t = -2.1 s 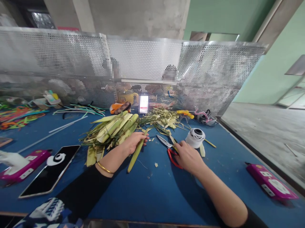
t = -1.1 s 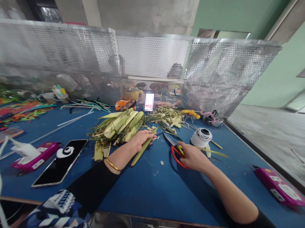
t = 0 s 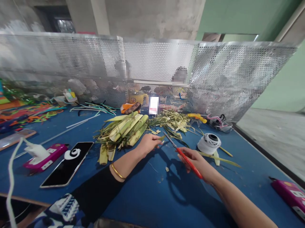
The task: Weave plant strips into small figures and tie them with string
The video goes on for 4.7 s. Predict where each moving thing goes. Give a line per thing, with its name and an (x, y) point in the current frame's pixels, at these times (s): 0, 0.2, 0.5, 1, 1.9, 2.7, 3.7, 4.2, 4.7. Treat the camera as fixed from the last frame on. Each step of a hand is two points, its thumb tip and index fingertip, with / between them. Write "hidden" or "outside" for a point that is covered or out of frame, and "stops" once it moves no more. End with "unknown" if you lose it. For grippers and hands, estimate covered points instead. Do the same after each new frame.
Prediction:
red and yellow scissors: (181, 154) (182, 153) (190, 154) (188, 163) (183, 149) (180, 176) (181, 151) (165, 156) (173, 149)
tapered green husk leaf: (159, 140) (158, 140) (143, 148) (138, 154) (139, 151) (136, 148) (134, 147) (136, 155) (153, 161)
left hand: (161, 143)/(164, 143) (161, 141)/(163, 142) (151, 129)/(150, 129) (147, 132)/(147, 134) (146, 131)/(147, 130) (141, 127)/(142, 125) (139, 125)/(140, 123) (142, 133)/(143, 130) (155, 139)/(157, 137)
right hand: (175, 155)/(174, 154) (175, 154)/(175, 150) (185, 158)/(180, 153) (185, 169)/(176, 161) (176, 146)/(176, 147) (177, 184)/(169, 175) (176, 149)/(175, 148) (163, 156)/(161, 152) (176, 148)/(177, 148)

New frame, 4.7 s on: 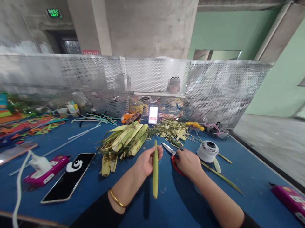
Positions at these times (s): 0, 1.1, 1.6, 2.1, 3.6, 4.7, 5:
red and yellow scissors: (174, 158) (182, 161) stops
tapered green husk leaf: (155, 171) (163, 158) (168, 156) (165, 153) (166, 173) (172, 185) (169, 188)
left hand: (157, 148)/(159, 146) (162, 146)/(158, 149) (170, 152)/(169, 154) (164, 146)/(163, 149) (164, 156)/(163, 159) (165, 150)/(165, 154) (166, 153)/(167, 157)
right hand: (178, 157)/(178, 157) (167, 159)/(165, 159) (167, 156)/(170, 159) (169, 158)/(169, 148) (167, 165)/(167, 155) (169, 164)/(169, 165) (168, 159)/(170, 156)

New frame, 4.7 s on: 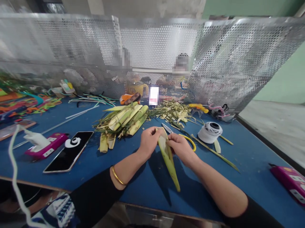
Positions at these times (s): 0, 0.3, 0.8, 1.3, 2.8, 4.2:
tapered green husk leaf: (168, 161) (165, 164) (167, 168) (167, 169) (165, 170) (163, 161)
left hand: (163, 130)/(164, 133) (164, 133)/(165, 137) (168, 134)/(165, 141) (166, 133)/(167, 140) (163, 136)/(165, 139) (165, 132)/(165, 140)
right hand: (167, 143)/(167, 144) (166, 138)/(168, 135) (166, 138)/(167, 137) (167, 134)/(169, 137) (168, 137)/(167, 141) (167, 135)/(171, 141)

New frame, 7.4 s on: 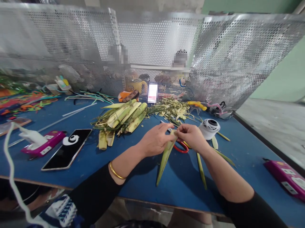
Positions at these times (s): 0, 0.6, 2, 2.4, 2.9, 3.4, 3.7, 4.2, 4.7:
tapered green husk leaf: (166, 157) (161, 163) (160, 164) (165, 162) (160, 146) (157, 145) (164, 152) (172, 159) (177, 155)
pale green husk strip: hidden hidden hidden hidden (170, 143) (230, 165) (202, 182) stops
left hand: (168, 140)/(174, 142) (169, 135)/(170, 136) (166, 131)/(167, 135) (167, 133)/(166, 140) (155, 127)/(156, 132) (154, 123)/(154, 128) (162, 126)/(163, 130) (164, 129)/(166, 132) (168, 130)/(163, 130)
right hand: (175, 133)/(178, 135) (170, 135)/(173, 138) (170, 132)/(170, 137) (170, 132)/(171, 135) (179, 144)/(176, 147) (243, 116)/(235, 111) (186, 130)/(185, 130) (162, 141)/(169, 144) (164, 137)/(169, 138)

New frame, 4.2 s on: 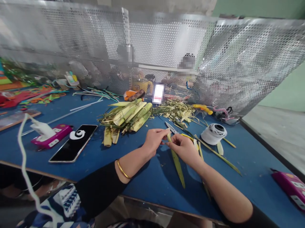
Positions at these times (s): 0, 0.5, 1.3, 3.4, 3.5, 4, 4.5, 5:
tapered green husk leaf: (176, 161) (181, 157) (175, 167) (165, 144) (158, 149) (157, 162) (159, 157) (158, 157)
thin green husk strip: hidden hidden hidden hidden (185, 159) (166, 158) (167, 151) (168, 151)
left hand: (169, 130)/(171, 134) (173, 132)/(168, 132) (175, 135)/(174, 138) (159, 123)/(159, 127) (162, 124)/(162, 128) (179, 139)/(177, 142) (173, 132)/(167, 135) (170, 132)/(166, 136)
right hand: (167, 142)/(174, 146) (169, 138)/(174, 140) (172, 137)/(175, 138) unknown

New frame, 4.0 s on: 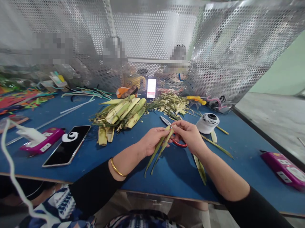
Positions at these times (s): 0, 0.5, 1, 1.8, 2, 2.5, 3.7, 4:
tapered green husk leaf: (153, 155) (154, 151) (154, 151) (151, 150) (151, 156) (153, 157) (158, 146) (151, 142)
narrow green husk strip: (203, 170) (203, 170) (203, 170) (203, 170) (203, 170) (203, 170) (207, 157) (190, 158)
pale green husk strip: (199, 168) (199, 168) (199, 168) (199, 168) (199, 168) (199, 168) (191, 164) (186, 168)
thin green husk strip: (162, 151) (162, 145) (164, 144) (163, 145) (166, 149) (230, 154) (187, 145) (172, 143)
long slender green strip: (215, 145) (215, 145) (215, 145) (215, 145) (215, 145) (215, 145) (201, 143) (179, 140)
left hand: (173, 131)/(172, 134) (167, 125)/(161, 129) (165, 125)/(160, 130) (168, 127)/(162, 130) (174, 132)/(166, 134) (169, 127)/(170, 135) (177, 123)/(173, 129) (167, 119)/(162, 125)
right hand: (171, 126)/(171, 127) (164, 133)/(168, 135) (165, 135)/(167, 139) (194, 112)/(193, 116) (184, 114)/(184, 116) (203, 118)/(205, 123) (179, 136)/(184, 141) (163, 123)/(167, 134)

